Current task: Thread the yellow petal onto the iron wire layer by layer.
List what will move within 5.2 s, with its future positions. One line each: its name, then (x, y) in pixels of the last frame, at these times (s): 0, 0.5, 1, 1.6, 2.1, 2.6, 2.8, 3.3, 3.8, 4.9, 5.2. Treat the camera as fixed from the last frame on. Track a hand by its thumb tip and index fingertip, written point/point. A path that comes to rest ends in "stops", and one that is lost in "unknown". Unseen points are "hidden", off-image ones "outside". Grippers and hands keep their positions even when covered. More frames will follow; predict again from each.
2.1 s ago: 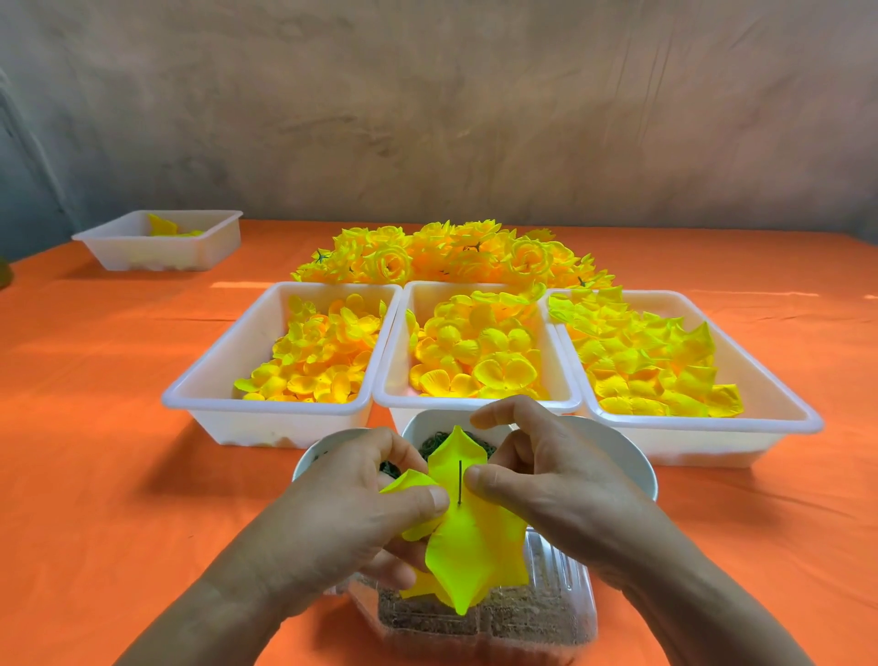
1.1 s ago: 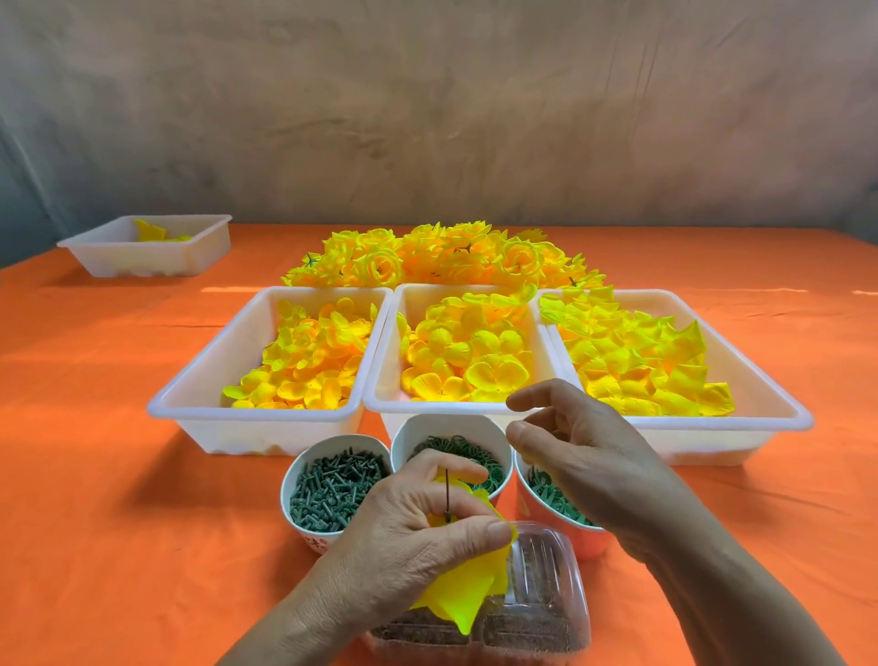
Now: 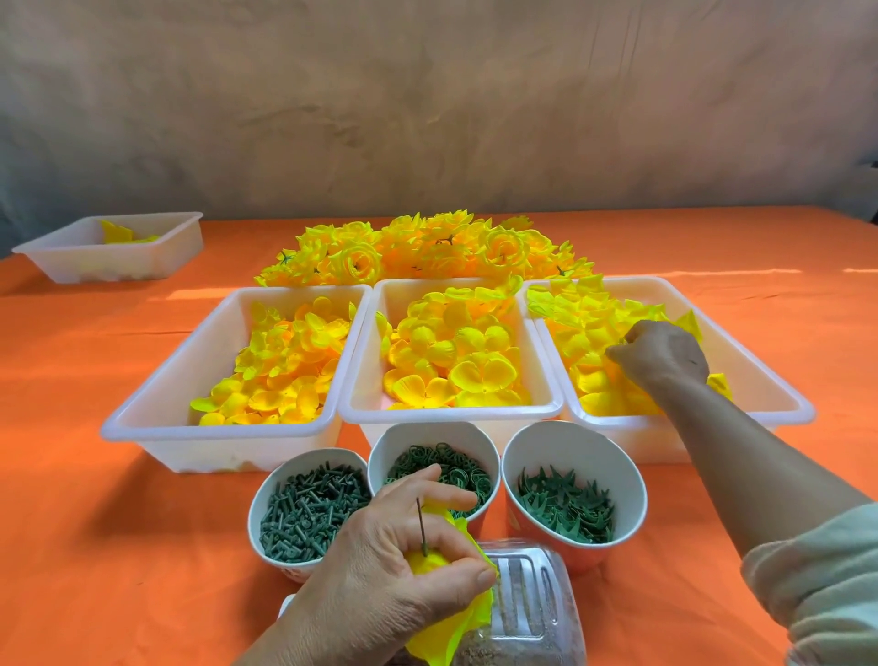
yellow layered fabric rose: hidden (440, 597) (407, 640) stops
yellow four-lobed petal: hidden (589, 310) (539, 303) (431, 375) (433, 379) (413, 437) (410, 482) (411, 510) (419, 502) (423, 553) (424, 555)
right hand: (618, 350)/(626, 346) (614, 307)/(619, 314) (557, 301)/(566, 294) (447, 359)/(473, 364) (440, 366)/(460, 342) (415, 422)/(429, 386) (409, 458)/(422, 426) (411, 486)/(421, 454) (417, 488)/(426, 457) (435, 518)/(440, 476) (436, 520)/(440, 478)

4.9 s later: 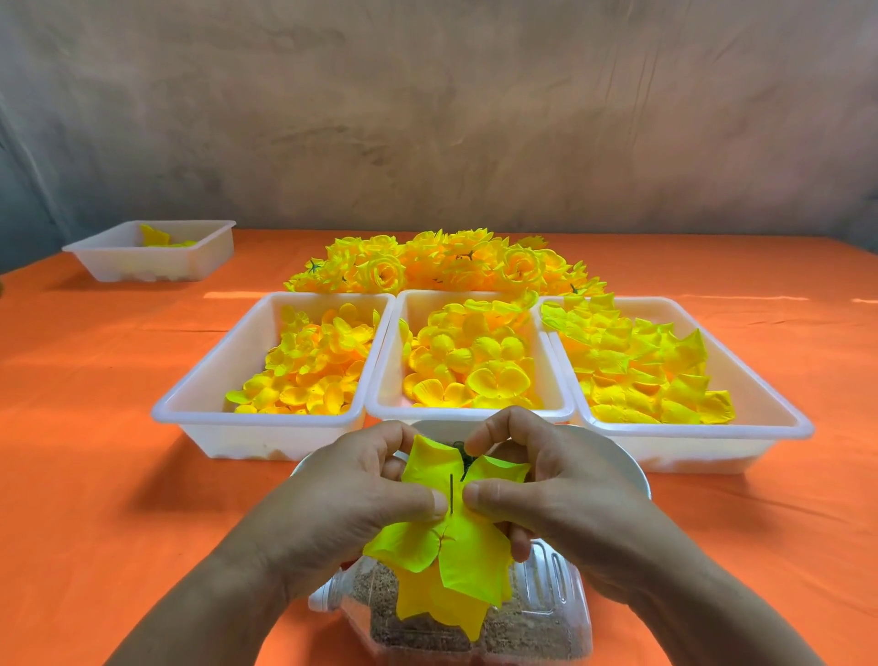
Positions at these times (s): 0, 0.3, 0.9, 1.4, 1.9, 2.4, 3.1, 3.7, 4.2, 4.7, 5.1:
yellow layered fabric rose: (446, 601) (446, 601) (446, 601) (446, 601) (463, 564) (458, 565) (451, 557) (456, 571) (455, 569) (458, 551) (453, 552)
yellow four-lobed petal: (450, 522) (450, 525) (451, 516) (455, 520) (465, 527) (468, 541) (449, 537) stops
left hand: (444, 513)/(456, 470) (441, 518)/(444, 468) (444, 528)/(452, 451) (468, 518)/(452, 415) (475, 532)/(476, 508) (476, 540)/(472, 517) (434, 507)/(445, 458) (448, 537)/(453, 482) (444, 545)/(454, 499) (489, 577)/(500, 514) (439, 505)/(462, 446)
right hand: (460, 493)/(466, 457) (461, 497)/(466, 459) (459, 480)/(456, 429) (453, 481)/(434, 419) (465, 485)/(452, 421) (458, 472)/(448, 420) (476, 453)/(479, 431) (473, 507)/(463, 457) (473, 514)/(464, 471) (512, 435)/(507, 434) (503, 441)/(499, 448)

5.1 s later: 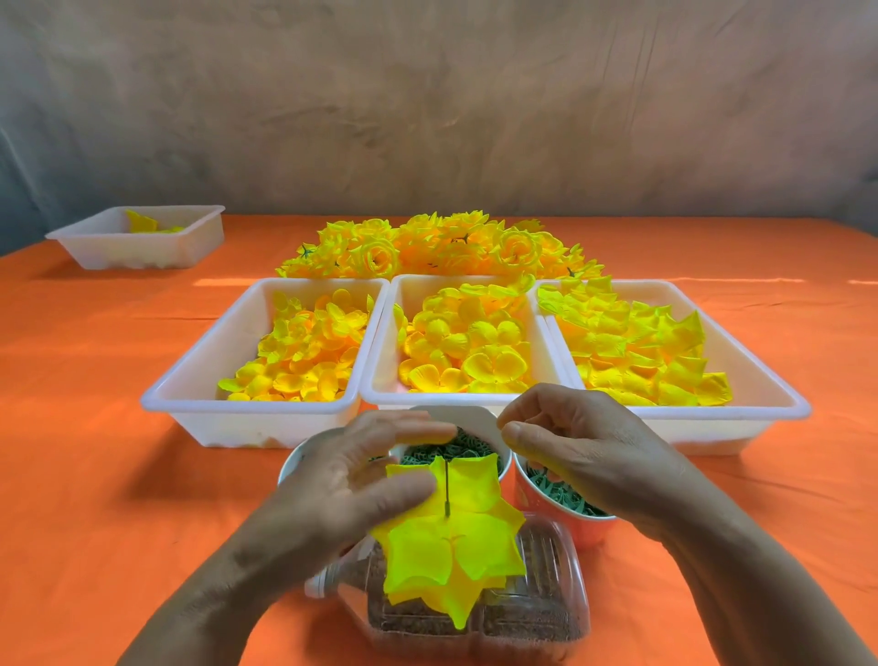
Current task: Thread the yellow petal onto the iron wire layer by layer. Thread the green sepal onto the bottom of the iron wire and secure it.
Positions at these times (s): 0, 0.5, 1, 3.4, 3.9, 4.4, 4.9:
yellow layered fabric rose: (450, 538) (449, 541) (447, 543) hidden hidden (456, 550) (454, 557)
green plastic sepal: hidden hidden hidden hidden (560, 431) (504, 412) (441, 451)
left hand: (435, 492)/(459, 431) (436, 574)/(451, 480) (435, 598)/(455, 473) unknown
right hand: (501, 426)/(496, 432) (463, 504)/(462, 472) (451, 572)/(439, 491) unknown

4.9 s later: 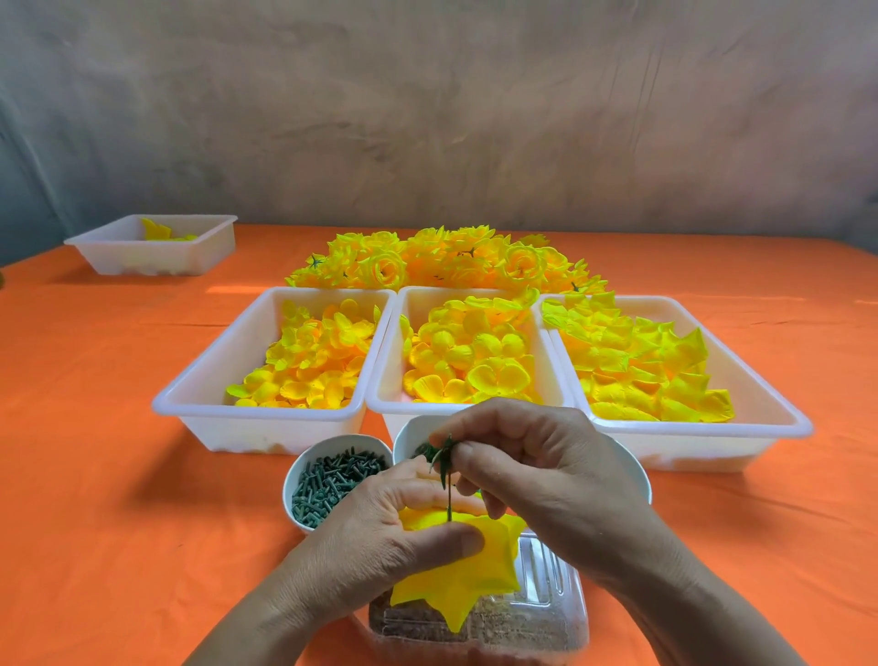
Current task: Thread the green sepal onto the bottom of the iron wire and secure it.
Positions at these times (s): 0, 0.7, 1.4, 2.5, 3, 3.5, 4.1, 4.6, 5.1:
green plastic sepal: (444, 459) (444, 473) (447, 470) (450, 517) (452, 521) (453, 520) (450, 521) (449, 519) (447, 532)
left hand: (485, 539)/(494, 505) (487, 534)/(499, 495) (485, 535)/(494, 499) (451, 601)/(466, 441) unknown
right hand: (452, 447)/(431, 449) (453, 481)/(441, 452) (457, 470)/(454, 431) (461, 515)/(442, 465) (459, 518)/(449, 436) (457, 523)/(449, 430) (460, 524)/(435, 449) (464, 521)/(444, 485) (436, 525)/(431, 499)

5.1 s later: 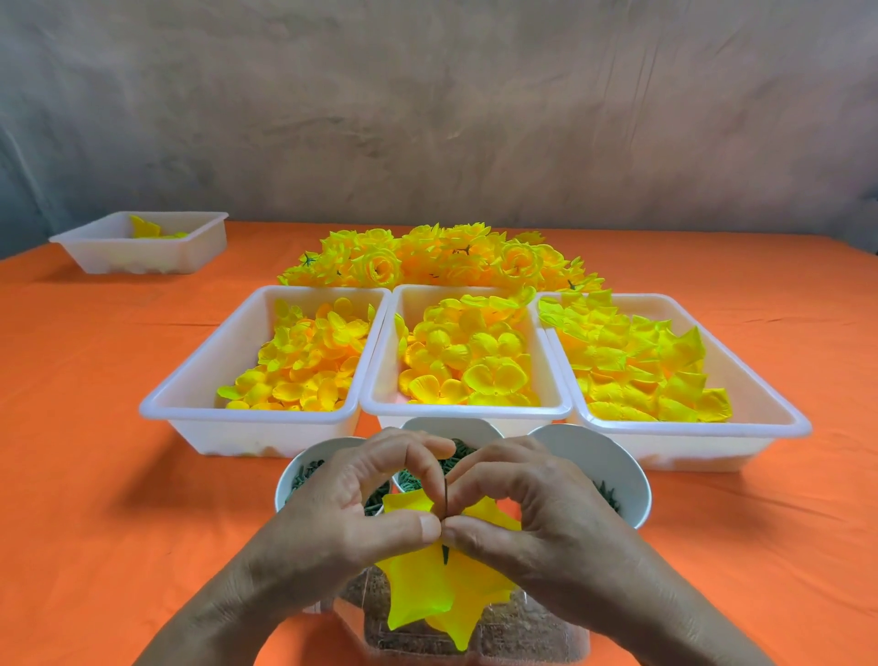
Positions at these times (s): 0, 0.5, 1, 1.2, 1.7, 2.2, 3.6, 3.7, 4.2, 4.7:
yellow layered fabric rose: (447, 570) (448, 568) (446, 566) (446, 569) (447, 572) (447, 577) (431, 468) (432, 413) (489, 278) (474, 326)
green plastic sepal: (444, 541) (446, 541) (445, 534) (446, 537) (446, 540) (446, 544) (429, 434) (433, 376) hidden hidden
left hand: (438, 529)/(443, 502) (460, 542)/(452, 519) (437, 526)/(438, 518) (441, 532)/(435, 521) (440, 534)/(436, 520) (441, 537)/(435, 524) (383, 424)/(419, 406) (358, 374)/(399, 384) (402, 329)/(427, 330) (439, 319)/(446, 312)
right hand: (433, 534)/(428, 506) (429, 544)/(430, 517) (455, 521)/(440, 518) (454, 523)/(443, 522) (449, 524)/(446, 520) (450, 528)/(449, 528) (425, 420)/(422, 410) (433, 361)/(429, 357) (491, 289)/(468, 265) (459, 346)/(435, 310)

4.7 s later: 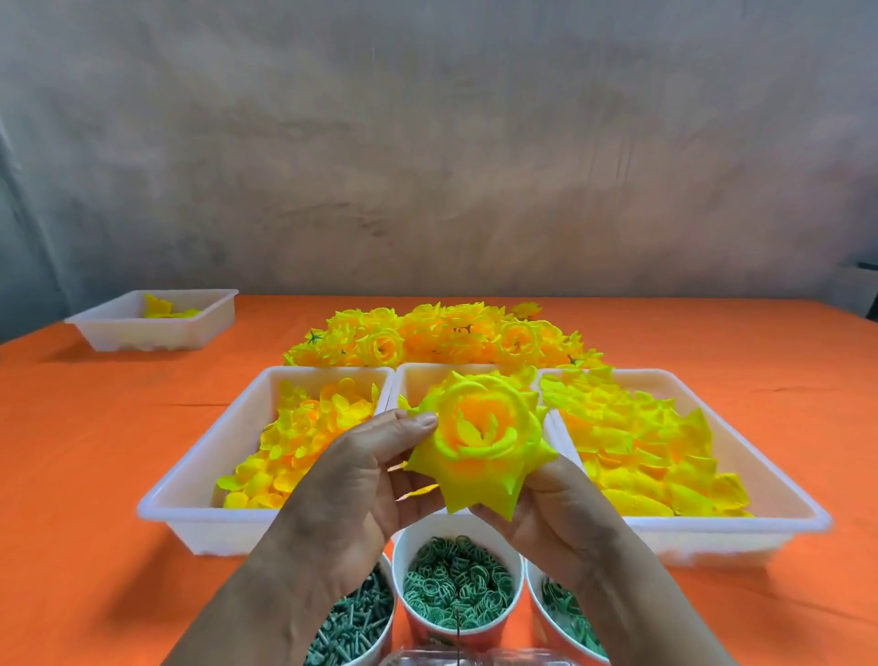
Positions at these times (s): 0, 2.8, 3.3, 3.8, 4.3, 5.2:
yellow layered fabric rose: (480, 437) (485, 475) (453, 479) (471, 468) (442, 420) (433, 434)
left hand: (446, 437)/(452, 424) (440, 435)/(475, 445) (457, 500)/(439, 440) (408, 428)/(447, 431) (435, 458)/(445, 453) (427, 458)/(440, 458)
right hand: (466, 455)/(441, 416) (480, 498)/(494, 471) (521, 435)/(503, 421) (511, 426)/(501, 425) (499, 436)/(493, 433) (465, 459)/(468, 469)

